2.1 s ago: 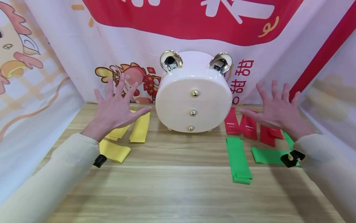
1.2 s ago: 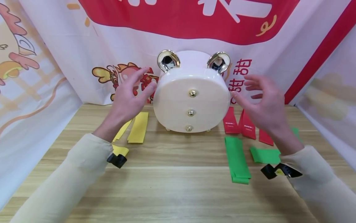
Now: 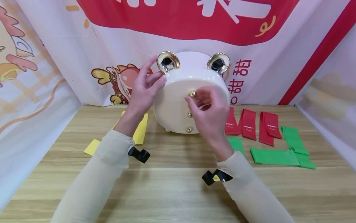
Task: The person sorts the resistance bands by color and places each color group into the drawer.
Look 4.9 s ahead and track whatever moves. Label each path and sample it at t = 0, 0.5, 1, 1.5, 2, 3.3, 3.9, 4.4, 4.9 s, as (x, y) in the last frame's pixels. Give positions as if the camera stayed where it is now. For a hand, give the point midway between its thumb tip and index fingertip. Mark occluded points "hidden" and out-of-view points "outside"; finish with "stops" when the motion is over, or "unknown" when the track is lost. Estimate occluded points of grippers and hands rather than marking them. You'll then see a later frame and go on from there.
white top drawer with gold knob: (192, 93) (192, 93) (192, 94) (193, 97) (193, 101) (194, 106) stops
right hand: (188, 95) (187, 95) (188, 96) (189, 100) (188, 106) (189, 118) (215, 110) (247, 89) (247, 88)

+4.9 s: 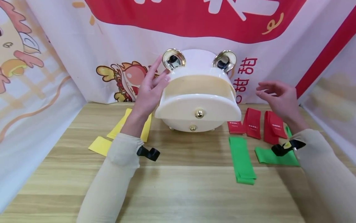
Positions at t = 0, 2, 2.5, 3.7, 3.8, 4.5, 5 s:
red resistance band: (253, 123) (252, 123) (253, 119) (263, 79) (264, 78) (243, 69) (228, 69)
right hand: (252, 87) (249, 107) (253, 99) (265, 46) (266, 41) (248, 30) (230, 38)

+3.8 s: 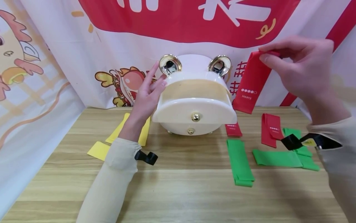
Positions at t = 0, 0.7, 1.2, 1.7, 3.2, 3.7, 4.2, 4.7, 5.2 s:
red resistance band: (253, 82) (234, 74) (220, 74) (200, 75) (203, 92) (210, 95) (213, 97) stops
right hand: (257, 47) (239, 36) (222, 44) (198, 48) (207, 83) (212, 92) (216, 91) (231, 78) (237, 85)

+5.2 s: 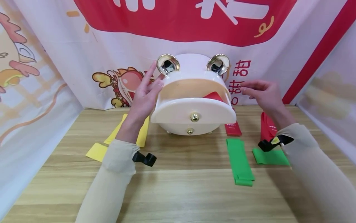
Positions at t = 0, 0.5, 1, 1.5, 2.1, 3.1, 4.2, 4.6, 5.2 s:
red resistance band: (233, 129) (233, 129) (233, 129) (231, 127) (234, 123) (241, 99) (217, 73) (194, 73) (167, 76)
right hand: (236, 84) (228, 100) (225, 106) (227, 109) (231, 105) (241, 75) (223, 38) (193, 45) (171, 49)

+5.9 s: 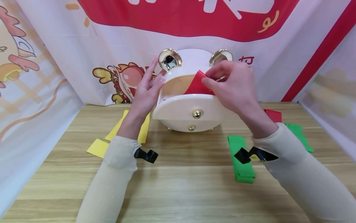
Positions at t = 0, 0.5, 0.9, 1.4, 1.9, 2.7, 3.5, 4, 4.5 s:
red resistance band: (197, 87) (207, 90) (211, 92) stops
red resistance band: (274, 116) (274, 116) (274, 116) (274, 116) (274, 116) (274, 116) (272, 126) (271, 125) (271, 115)
right hand: (200, 76) (208, 89) (216, 86) (233, 79) (262, 81) (270, 105) (268, 111) (267, 109) (270, 93)

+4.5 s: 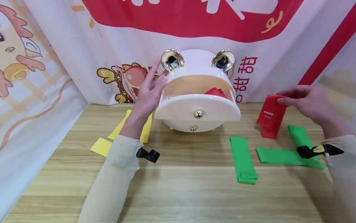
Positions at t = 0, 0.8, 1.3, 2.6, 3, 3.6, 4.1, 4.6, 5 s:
red resistance band: (271, 115) (260, 85) (244, 75) (181, 68) (180, 71) (215, 89) (218, 91) stops
right hand: (273, 94) (272, 53) (258, 36) (187, 40) (190, 48) (217, 83) (223, 92) (224, 92) (226, 88)

